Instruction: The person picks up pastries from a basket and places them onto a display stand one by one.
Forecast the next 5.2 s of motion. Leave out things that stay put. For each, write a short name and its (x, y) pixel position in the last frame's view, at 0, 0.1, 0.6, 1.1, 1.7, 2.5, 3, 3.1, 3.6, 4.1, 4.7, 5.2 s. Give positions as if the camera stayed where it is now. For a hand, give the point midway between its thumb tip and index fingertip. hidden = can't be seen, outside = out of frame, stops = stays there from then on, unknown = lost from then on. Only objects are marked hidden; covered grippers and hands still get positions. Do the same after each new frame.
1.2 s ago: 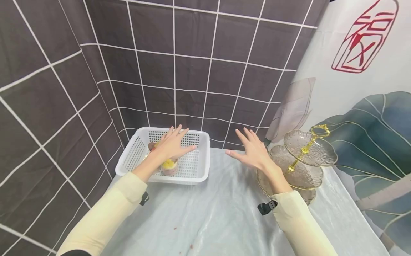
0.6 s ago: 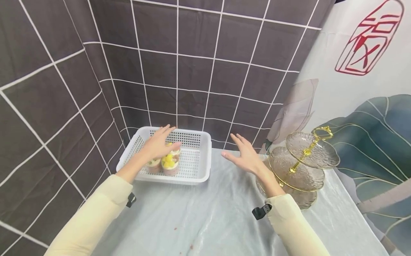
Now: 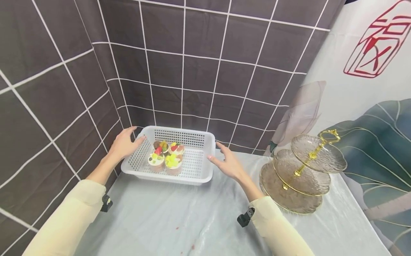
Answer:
white plastic basket: (170, 155) (170, 155) (170, 155) (170, 155) (198, 161) (211, 171) stops
tan cupcake with cream and strawberry: (177, 150) (177, 150) (177, 150) (177, 150) (177, 150) (177, 150) (177, 150) (177, 150) (177, 150) (177, 150) (212, 162) (215, 160)
left hand: (141, 132) (138, 135) (137, 142) (135, 147) (161, 153) (173, 164) (175, 151) (177, 149) stops
right hand: (216, 149) (213, 150) (215, 153) (215, 158) (246, 167) (260, 175) (246, 165) (238, 162) (218, 151) (217, 154) (216, 163) (220, 160)

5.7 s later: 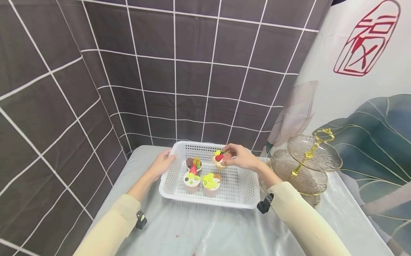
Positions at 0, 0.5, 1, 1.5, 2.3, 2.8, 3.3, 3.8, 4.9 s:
tan cupcake with cream and strawberry: (221, 159) (229, 163) (241, 163) (263, 159) (302, 146) (304, 147) stops
right hand: (225, 158) (233, 162) (245, 162) (268, 157) (314, 144) (317, 147) (316, 149) (319, 145) (232, 144)

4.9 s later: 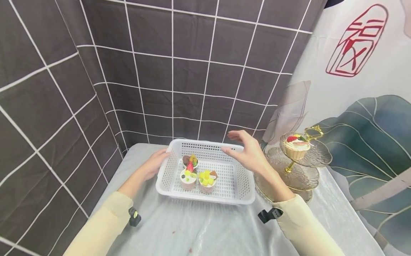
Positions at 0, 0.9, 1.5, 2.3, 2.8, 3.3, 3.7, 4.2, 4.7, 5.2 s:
chocolate cupcake with fruit topping: (190, 161) (190, 161) (190, 161) (190, 161) (190, 162) (193, 160) (204, 155) (214, 154) (220, 155) (227, 155)
right hand: (229, 142) (203, 151) (201, 152) (193, 162) (194, 163) (197, 163) (208, 158) (218, 156) (225, 156) (231, 156)

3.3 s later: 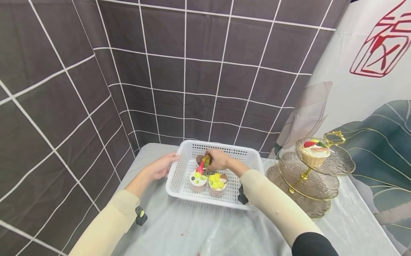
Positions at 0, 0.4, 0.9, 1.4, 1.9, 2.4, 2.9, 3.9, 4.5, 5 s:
chocolate cupcake with fruit topping: (204, 161) (215, 157) (225, 157) (232, 158) (238, 158) (250, 158) (264, 152) (344, 150) (352, 155) (342, 159)
right hand: (208, 165) (218, 160) (229, 159) (236, 159) (243, 160) (255, 160) (270, 154) (356, 154) (361, 159) (352, 161)

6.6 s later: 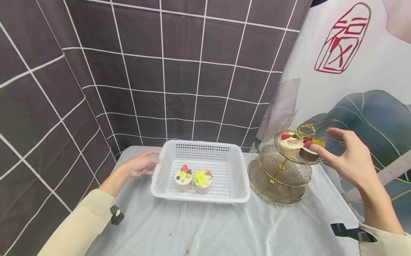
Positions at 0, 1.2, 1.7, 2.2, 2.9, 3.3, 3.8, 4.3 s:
pink cupcake with yellow fruit topping: (202, 181) (202, 181) (202, 181) (202, 181) (203, 182) (204, 184) (205, 178) (215, 170)
right hand: (325, 139) (227, 161) (211, 173) (205, 181) (206, 184) (206, 186) (208, 180) (220, 171)

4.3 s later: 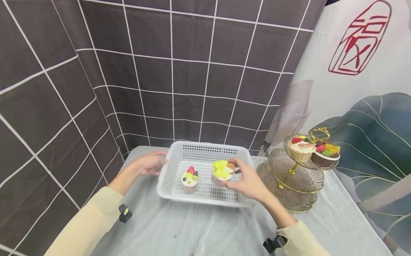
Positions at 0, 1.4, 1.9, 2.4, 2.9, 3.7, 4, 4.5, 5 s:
pink cupcake with yellow fruit topping: (222, 172) (279, 171) (284, 171) (287, 168) stops
right hand: (227, 173) (286, 175) (293, 174) (295, 171) (293, 170) (291, 174) (295, 179) (275, 178) (227, 179)

